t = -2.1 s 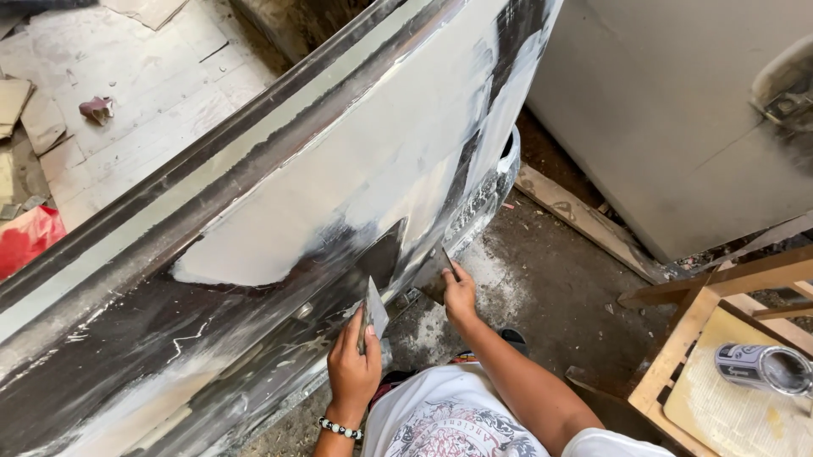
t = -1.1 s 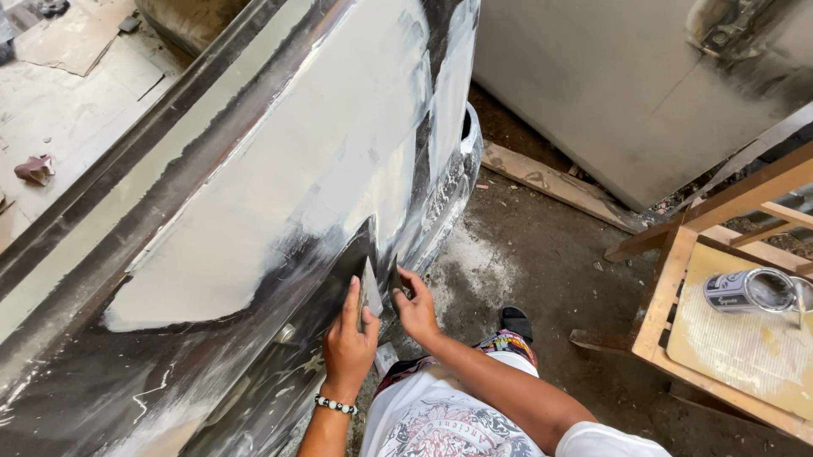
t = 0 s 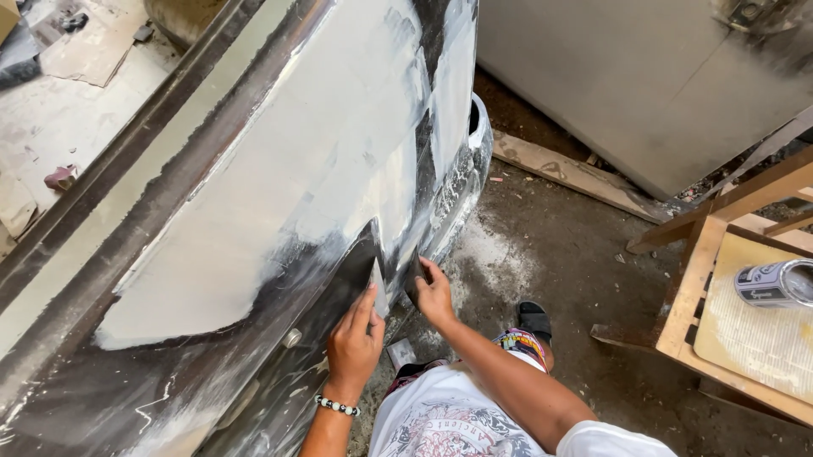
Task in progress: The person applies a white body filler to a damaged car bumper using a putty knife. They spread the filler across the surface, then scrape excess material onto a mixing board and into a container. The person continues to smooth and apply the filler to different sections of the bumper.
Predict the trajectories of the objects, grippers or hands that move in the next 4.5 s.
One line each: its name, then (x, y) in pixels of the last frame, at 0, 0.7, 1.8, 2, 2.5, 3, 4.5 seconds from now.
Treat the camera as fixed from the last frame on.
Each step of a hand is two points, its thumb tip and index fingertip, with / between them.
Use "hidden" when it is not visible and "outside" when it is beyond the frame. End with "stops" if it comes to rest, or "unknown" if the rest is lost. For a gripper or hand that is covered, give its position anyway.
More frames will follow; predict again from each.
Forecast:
light grey metal putty spreader: (377, 289) (377, 291) (382, 293) (381, 290) (381, 290) (382, 287) (393, 282)
dark stained metal putty spreader: (414, 278) (417, 285) (412, 274) (414, 270) (421, 278) (420, 260) (420, 255)
left hand: (373, 310)/(371, 283) (370, 309)/(366, 284) (374, 310)/(371, 284) (374, 310)/(369, 284) (373, 307)/(369, 281) (375, 305)/(370, 278) (386, 299)/(381, 272)
right hand: (417, 278)/(417, 257) (427, 285)/(424, 265) (420, 275)/(418, 255) (410, 280)/(415, 255) (430, 283)/(429, 257) (425, 262)/(426, 240) (423, 262)/(422, 236)

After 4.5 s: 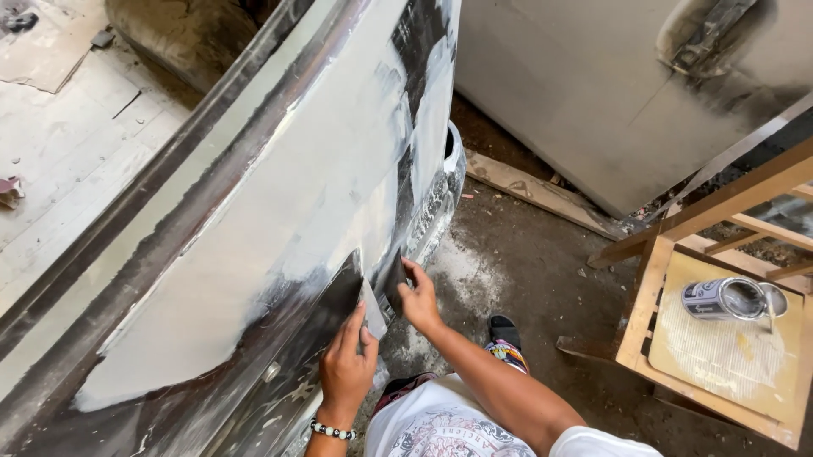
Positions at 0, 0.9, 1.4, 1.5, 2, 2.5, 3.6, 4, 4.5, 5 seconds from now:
light grey metal putty spreader: (372, 312) (365, 315) (370, 313) (371, 312) (365, 315) (367, 317) (357, 330) (371, 321) (373, 319) (405, 328)
dark stained metal putty spreader: (398, 278) (408, 270) (399, 276) (397, 275) (385, 304) (407, 265) (411, 271) (399, 272) (390, 302) (475, 272)
left hand: (365, 329)/(360, 302) (359, 335)/(352, 307) (363, 332)/(358, 305) (363, 333)/(358, 304) (358, 336)/(350, 309) (359, 337)/(351, 309) (353, 352)/(341, 326) (366, 342)/(358, 314) (366, 338)/(355, 309) (384, 337)/(360, 317)
right hand: (401, 285)/(399, 258) (417, 270)/(413, 245) (405, 277)/(402, 251) (404, 280)/(403, 253) (395, 317)/(383, 289) (414, 266)/(410, 242) (419, 271)/(414, 248) (405, 277)/(402, 253) (406, 312)/(388, 288) (482, 285)/(459, 270)

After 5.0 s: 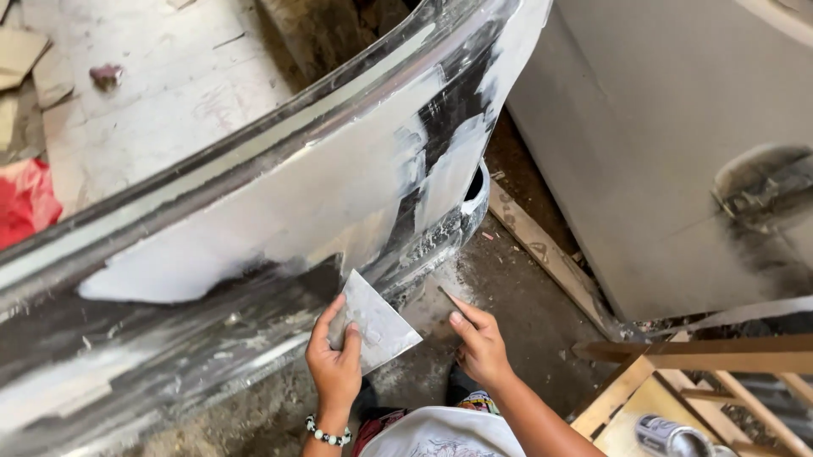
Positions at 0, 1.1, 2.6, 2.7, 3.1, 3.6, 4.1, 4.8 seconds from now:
light grey metal putty spreader: (373, 325) outside outside outside outside outside outside outside
dark stained metal putty spreader: (453, 303) outside outside outside (767, 442) outside outside outside
left hand: (353, 324)/(340, 299) outside (685, 453)/(677, 429) outside/(681, 431) (655, 456)/(644, 432) outside outside/(644, 442) outside/(639, 443)
right hand: (454, 317)/(442, 296) outside outside outside (771, 444)/(758, 426) outside/(684, 453) outside (656, 450)/(660, 445)

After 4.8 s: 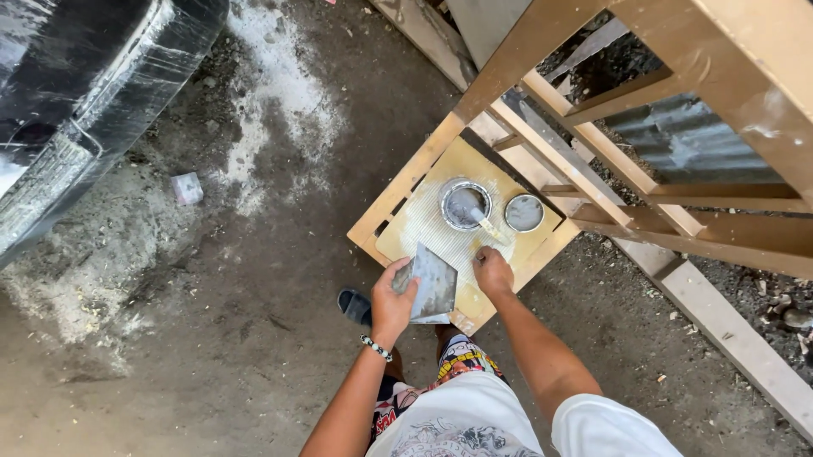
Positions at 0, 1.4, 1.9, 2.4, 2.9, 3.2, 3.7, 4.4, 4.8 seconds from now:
light grey metal putty spreader: (424, 305) (419, 305) (419, 306) (418, 307) (420, 309) (421, 311) (424, 318) (412, 319) (371, 327)
dark stained metal putty spreader: (432, 282) (426, 282) (427, 283) (426, 284) (428, 288) (428, 289) (432, 293) (418, 292) (425, 273)
thin filler-coated mixing stick: (489, 227) (485, 227) (481, 216) (495, 214) (497, 224) (508, 220) (478, 242) (480, 241) (526, 284)
left hand: (417, 279)/(408, 260) (411, 280)/(402, 261) (412, 282)/(402, 263) (410, 284)/(400, 264) (412, 286)/(402, 268) (413, 287)/(402, 269) (415, 293)/(404, 273) (396, 296)/(381, 278) (349, 321)/(332, 307)
right hand: (472, 262)/(480, 257) (468, 244)/(471, 246) (457, 237)/(457, 222) (454, 251)/(459, 228) (484, 241)/(499, 239) (490, 241)/(502, 240) (489, 272)/(501, 264) (492, 259)/(513, 235) (434, 292)/(430, 280)

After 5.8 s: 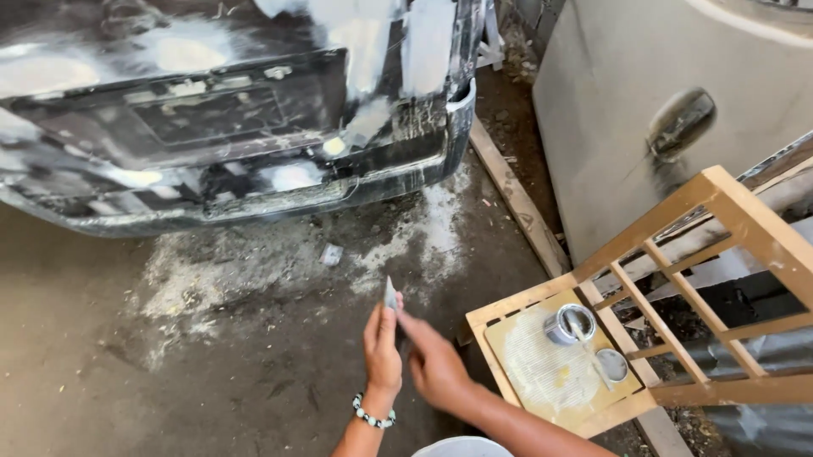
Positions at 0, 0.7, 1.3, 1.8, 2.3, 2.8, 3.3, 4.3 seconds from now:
light grey metal putty spreader: (390, 297) (321, 378) (341, 380) (335, 386) (320, 394) (322, 406) (334, 380) (326, 395)
dark stained metal putty spreader: (405, 324) (324, 406) (346, 434) (337, 411) outside (342, 397) (315, 454) (314, 438)
left hand: (386, 311)/(397, 296) (301, 390)/(328, 360) (313, 393)/(349, 366) (317, 398)/(346, 370) (305, 409)/(327, 382) (325, 419)/(323, 393) (325, 384)/(338, 367) (270, 415)/(337, 368)
right hand: (411, 354)/(393, 311) (341, 432)/(308, 394) (362, 438)/(332, 401) (354, 437)/(321, 398) outside/(314, 429) (354, 412)/(345, 376) outside/(309, 443) (350, 442)/(318, 413)

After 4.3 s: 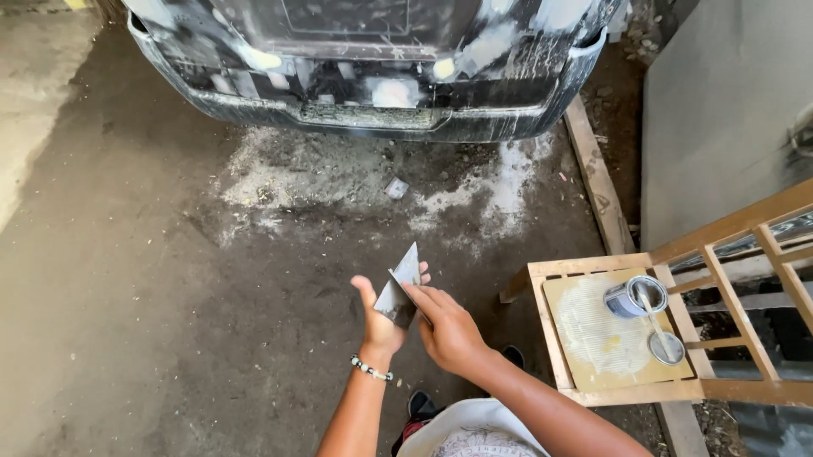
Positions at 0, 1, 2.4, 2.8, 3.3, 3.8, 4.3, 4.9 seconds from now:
light grey metal putty spreader: (403, 279) (395, 273) (385, 302) (388, 302) (374, 276) (403, 324) (486, 321) (572, 314)
dark stained metal putty spreader: (398, 301) (412, 287) (425, 285) (439, 247) (408, 309) (416, 295) (578, 277) (609, 328)
left hand: (354, 279)/(414, 261) (379, 295)/(391, 260) (381, 318)/(398, 295) (380, 316)/(401, 295) (374, 298)/(371, 265) (410, 349)/(416, 339) (468, 310)/(470, 291) (564, 263)/(575, 277)
right hand: (425, 314)/(407, 280) (443, 317)/(413, 281) (456, 304)/(431, 273) (462, 291)/(442, 259) (445, 340)/(418, 304) (437, 335)/(417, 297) (585, 262)/(582, 249) (608, 291)/(595, 294)

